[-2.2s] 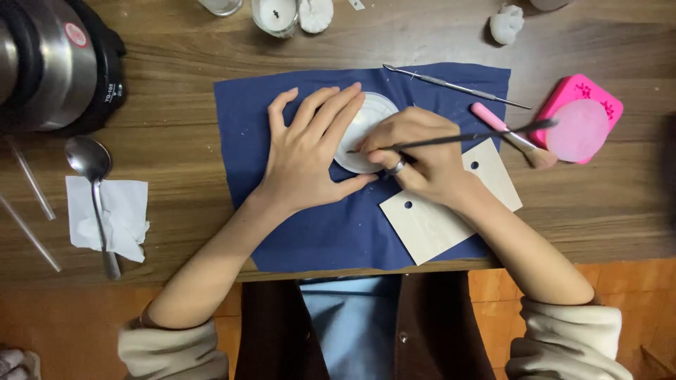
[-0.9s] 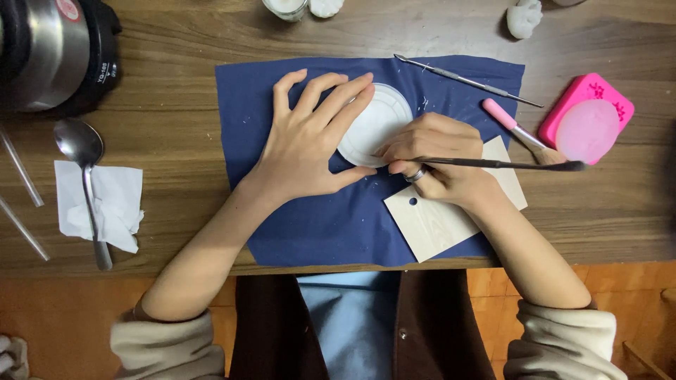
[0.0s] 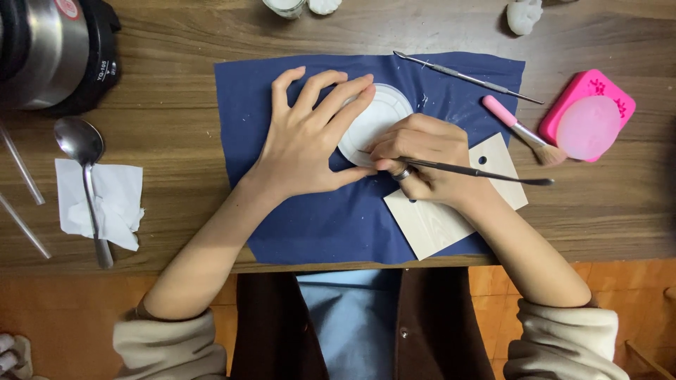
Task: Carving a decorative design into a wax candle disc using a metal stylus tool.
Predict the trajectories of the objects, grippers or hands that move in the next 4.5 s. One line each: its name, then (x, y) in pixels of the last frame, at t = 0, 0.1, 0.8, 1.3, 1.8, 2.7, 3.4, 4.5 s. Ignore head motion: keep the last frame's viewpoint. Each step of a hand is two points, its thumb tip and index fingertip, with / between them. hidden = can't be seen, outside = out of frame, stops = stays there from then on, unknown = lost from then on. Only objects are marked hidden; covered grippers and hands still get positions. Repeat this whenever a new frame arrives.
long metal carving stylus with spoon tip: (452, 168) (452, 168) (471, 148) (445, 174) (471, 161) (445, 173) (472, 159) (476, 158)
right hand: (381, 161)/(379, 164) (384, 163)/(383, 167) (393, 154)/(385, 154) (374, 158)/(373, 160) (399, 148)/(397, 166) (376, 160)/(372, 164) (405, 148)/(399, 165) (402, 151)/(400, 166)

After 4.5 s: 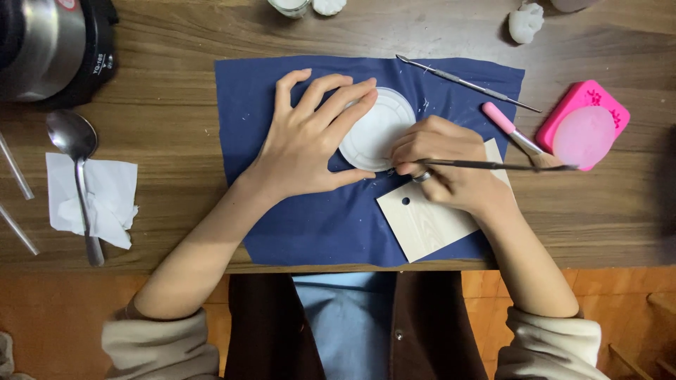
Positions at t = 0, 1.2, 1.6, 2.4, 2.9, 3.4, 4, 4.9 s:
white round wax disc: (376, 129) (377, 130) (377, 130) (379, 128) (379, 128) (379, 128) (392, 122) (366, 131)
long metal carving stylus with spoon tip: (477, 165) (459, 180) (472, 173) (534, 110) (544, 143) (551, 170) outside (444, 167)
left hand: (379, 171)/(371, 98) (381, 169)/(372, 98) (380, 172)/(373, 99) (391, 196)/(385, 99) (406, 185)/(394, 181) (397, 171)/(388, 176) (460, 136)/(431, 144) (364, 176)/(350, 83)
right hand: (403, 155)/(401, 170) (385, 168)/(383, 171) (415, 152)/(403, 175) (462, 144)/(443, 144) (455, 169)/(423, 170) (451, 185)/(417, 178) (628, 106)/(570, 96) (373, 163)/(368, 160)

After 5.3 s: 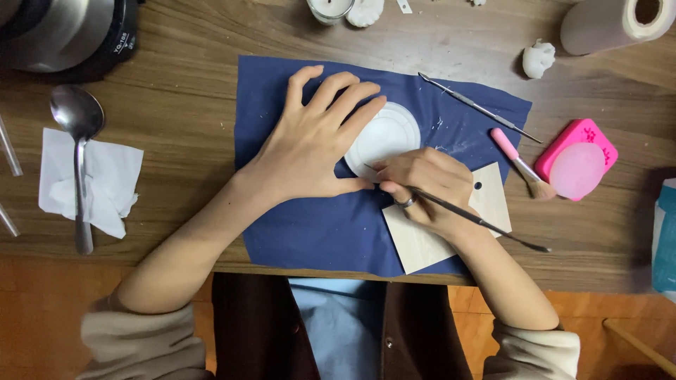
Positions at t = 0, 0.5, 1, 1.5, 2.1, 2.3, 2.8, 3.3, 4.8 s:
long metal carving stylus with spoon tip: (451, 207) (450, 204) (478, 193) (491, 177) (457, 199) (459, 201) (471, 199) (536, 148) (477, 193)
left hand: (378, 179)/(380, 100) (378, 178)/(380, 101) (376, 181)/(376, 103) (370, 184)/(382, 102) (375, 186)/(387, 102) (373, 188)/(385, 105) (372, 184)/(384, 103) (383, 187)/(373, 105) (392, 186)/(400, 124)
right hand: (387, 185)/(382, 180) (386, 179)/(379, 181) (412, 178)/(406, 185) (407, 176)/(406, 175) (388, 180)/(383, 182) (390, 180)/(384, 183) (400, 181)/(397, 191) (460, 161)/(442, 151) (420, 156)/(415, 151)

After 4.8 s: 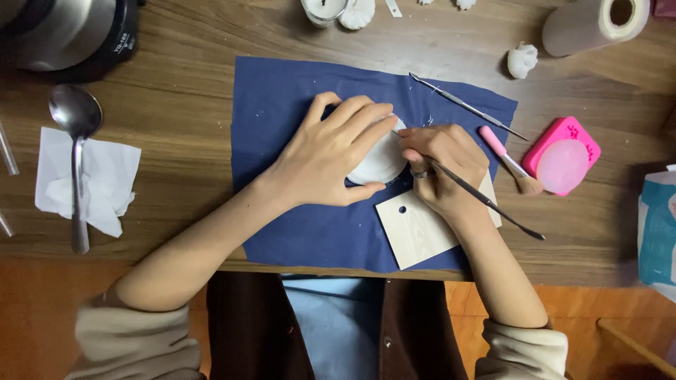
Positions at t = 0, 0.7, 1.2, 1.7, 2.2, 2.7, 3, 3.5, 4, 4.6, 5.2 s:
long metal carving stylus with spoon tip: (465, 185) (461, 199) (466, 201) (464, 205) (468, 204) (471, 168) (465, 172) (466, 195) (476, 182) (464, 172) (475, 189)
left hand: (384, 182)/(390, 121) (381, 186)/(389, 124) (389, 184)/(377, 129) (394, 181)/(369, 137) (402, 181)/(366, 141) (377, 180)/(379, 113) (379, 179)/(383, 115) (377, 179)/(384, 113) (383, 177)/(378, 113) stops
right hand: (409, 150)/(405, 146) (405, 156)/(406, 160) (413, 160)/(412, 170) (411, 163)/(411, 171) (412, 166)/(410, 173) (397, 145)/(401, 138) (393, 144)/(396, 140) (403, 151)/(408, 160) (411, 150)/(407, 166) (393, 143)/(394, 144) (408, 153)/(407, 162)

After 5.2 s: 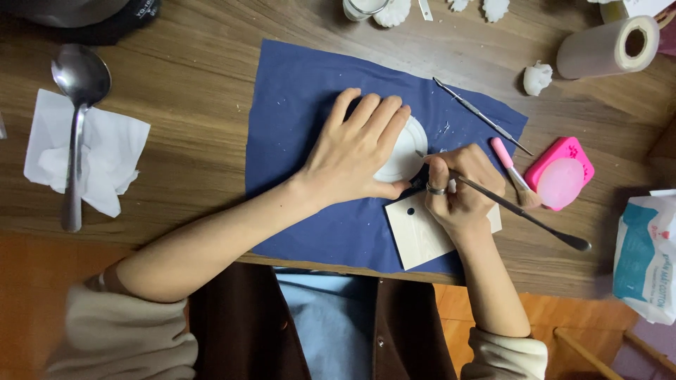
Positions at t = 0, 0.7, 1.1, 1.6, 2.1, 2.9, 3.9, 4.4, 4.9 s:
long metal carving stylus with spoon tip: (495, 198) (486, 181) (491, 184) (507, 177) (490, 183) (495, 183) (524, 148) (488, 182) (486, 184)
right hand: (433, 158)/(427, 166) (416, 149)/(418, 148) (425, 149)/(428, 160) (442, 148)/(428, 144) (417, 148)/(415, 142) (428, 148)/(423, 158) (449, 129)/(435, 130) (433, 139)/(427, 148) (437, 143)/(432, 157)

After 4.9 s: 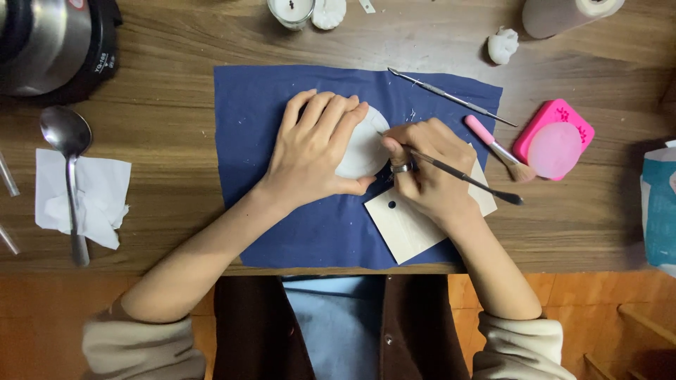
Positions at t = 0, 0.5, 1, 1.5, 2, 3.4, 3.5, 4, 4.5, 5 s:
white round wax disc: (357, 141) (355, 142) (356, 143) (357, 143) (356, 145) (342, 129) stops
long metal carving stylus with spoon tip: (445, 167) (450, 164) (446, 160) (452, 149) (462, 147) (493, 107) (496, 113) (518, 112) (485, 157) (472, 158)
left hand: (365, 171)/(366, 110) (367, 173)/(364, 111) (365, 175)/(366, 106) (364, 174)/(365, 107) (367, 171)/(364, 107) (385, 173)/(384, 141) (393, 178)/(384, 158) (394, 170)/(385, 179) (399, 175)/(382, 162) (369, 161)/(365, 98)
right hand: (386, 134)/(388, 149) (389, 132)/(395, 160) (376, 135)/(373, 137) (381, 131)/(383, 139) (386, 131)/(387, 147) (434, 128)/(409, 145) (425, 138)/(400, 154) (454, 133)/(425, 150) (417, 124)/(409, 119) (405, 130)/(398, 132)

